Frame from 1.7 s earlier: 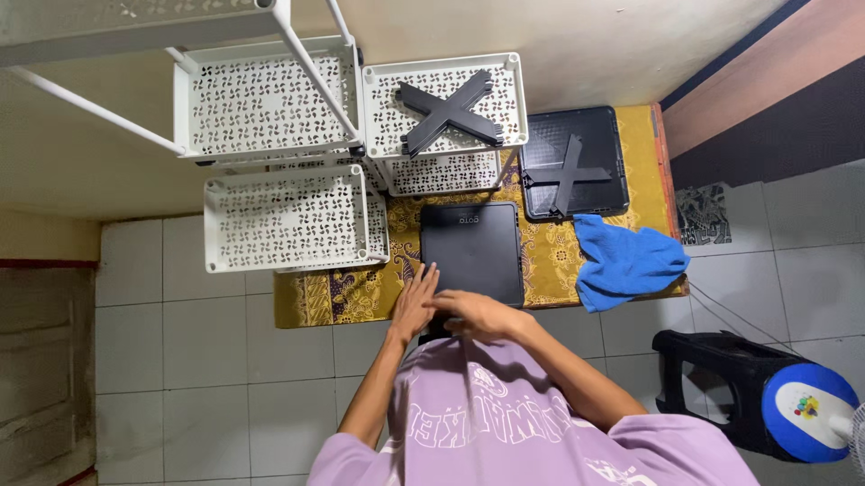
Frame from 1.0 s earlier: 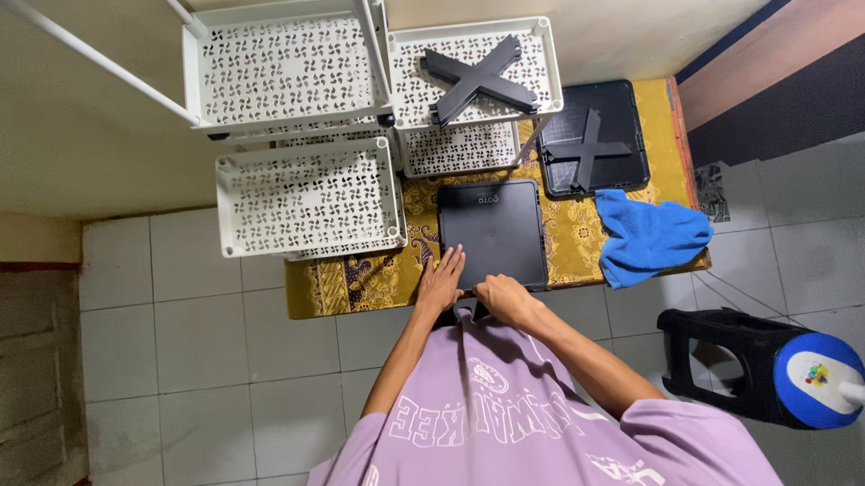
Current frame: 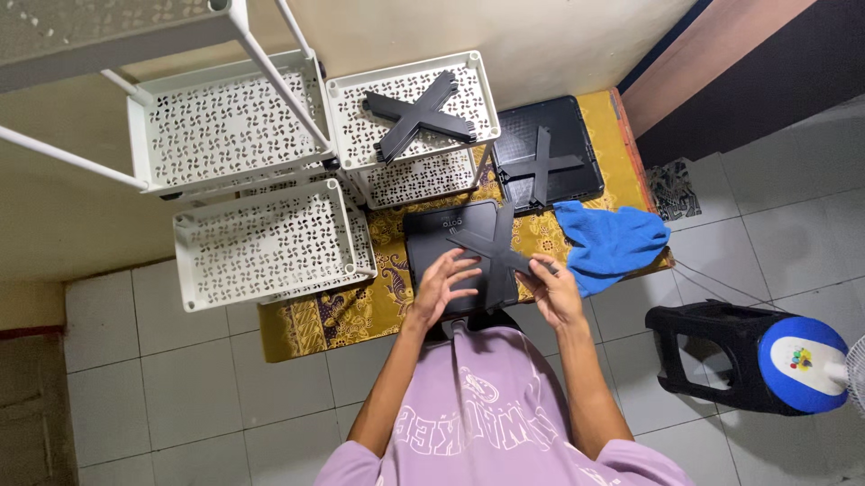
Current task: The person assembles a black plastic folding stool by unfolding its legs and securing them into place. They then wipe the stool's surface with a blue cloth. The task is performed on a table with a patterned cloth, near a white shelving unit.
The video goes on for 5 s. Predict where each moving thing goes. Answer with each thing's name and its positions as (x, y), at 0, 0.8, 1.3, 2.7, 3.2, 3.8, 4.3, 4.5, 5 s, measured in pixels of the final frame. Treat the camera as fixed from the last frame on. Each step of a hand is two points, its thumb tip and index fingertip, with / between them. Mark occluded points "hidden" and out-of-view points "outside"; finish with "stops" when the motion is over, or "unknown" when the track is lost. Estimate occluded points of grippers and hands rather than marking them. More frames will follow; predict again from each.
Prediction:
black square plastic panel with logo: (457, 257) (457, 257) (457, 257) (457, 257) (466, 259) (467, 264) (455, 263) (463, 263) (473, 284)
black X-shaped plastic brace: (499, 254) (507, 242) (523, 212) (558, 160) stops
blue cloth: (608, 244) (608, 244) (608, 244) (608, 244) (608, 244) (608, 244) (609, 243) (547, 258) (509, 226)
left hand: (447, 260)/(461, 253) (500, 241)/(498, 229) (518, 216)/(507, 199) (455, 280)/(429, 264) (447, 264)/(420, 259) (441, 267)/(443, 256) (425, 262)/(433, 261) (440, 262)/(448, 263) (455, 267)/(469, 261)
right hand: (537, 264)/(533, 259) (531, 278)/(552, 234) (542, 246)/(551, 229) (539, 197)/(546, 194) (504, 259)/(520, 240) (568, 236)/(576, 219) (611, 219)/(616, 229) (583, 227)/(574, 231) (471, 231)/(471, 204)

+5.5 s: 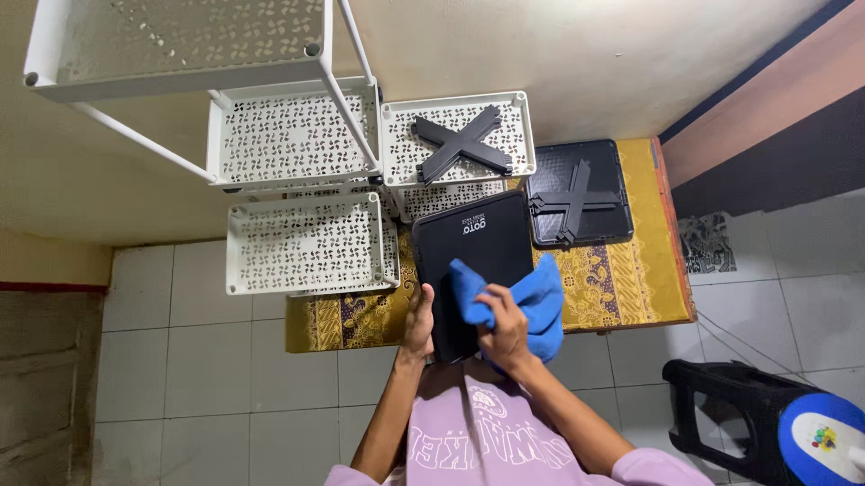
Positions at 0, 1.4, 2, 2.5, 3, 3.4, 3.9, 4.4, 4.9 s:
black square plastic panel with logo: (473, 270) (493, 320) (496, 322) (501, 332) (485, 307) (480, 313) (482, 314) (509, 313) (526, 327)
blue cloth: (520, 304) (522, 286) (558, 291) (558, 299) (558, 286) (567, 300) (575, 303) (589, 278) (578, 318)
left hand: (423, 286)/(440, 273) (484, 312)/(493, 302) (476, 326)/(479, 307) (506, 289)/(501, 267) (449, 299)/(446, 305) (426, 292)/(431, 278) (423, 285)/(417, 262) (470, 295)/(466, 272) (524, 321)/(531, 293)
right hand: (483, 317)/(479, 297) (515, 277)/(514, 242) (561, 255)/(556, 244) (528, 274)/(526, 247) (563, 251)/(564, 236) (558, 262)/(552, 251) (568, 276)/(567, 268) (589, 265)/(599, 252) (555, 304)/(565, 285)

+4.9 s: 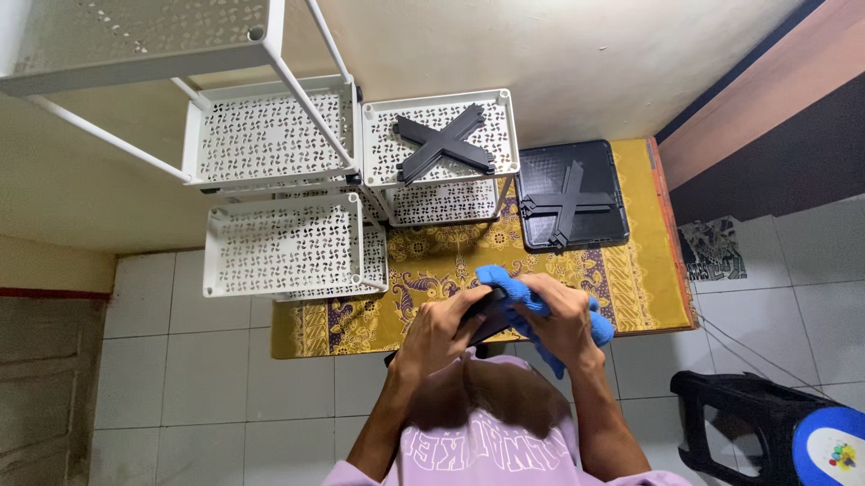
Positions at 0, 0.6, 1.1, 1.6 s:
black square plastic panel with logo: (484, 321) (482, 290) (472, 316) (459, 310)
blue cloth: (538, 313) (555, 320) (553, 290) (528, 304)
left hand: (482, 315)/(487, 287) (412, 285)/(387, 256) (445, 286)/(431, 282) (448, 279)/(434, 278)
right hand: (512, 299)/(520, 279) (580, 280)/(567, 286) (542, 278)/(549, 252) (494, 274)/(498, 249)

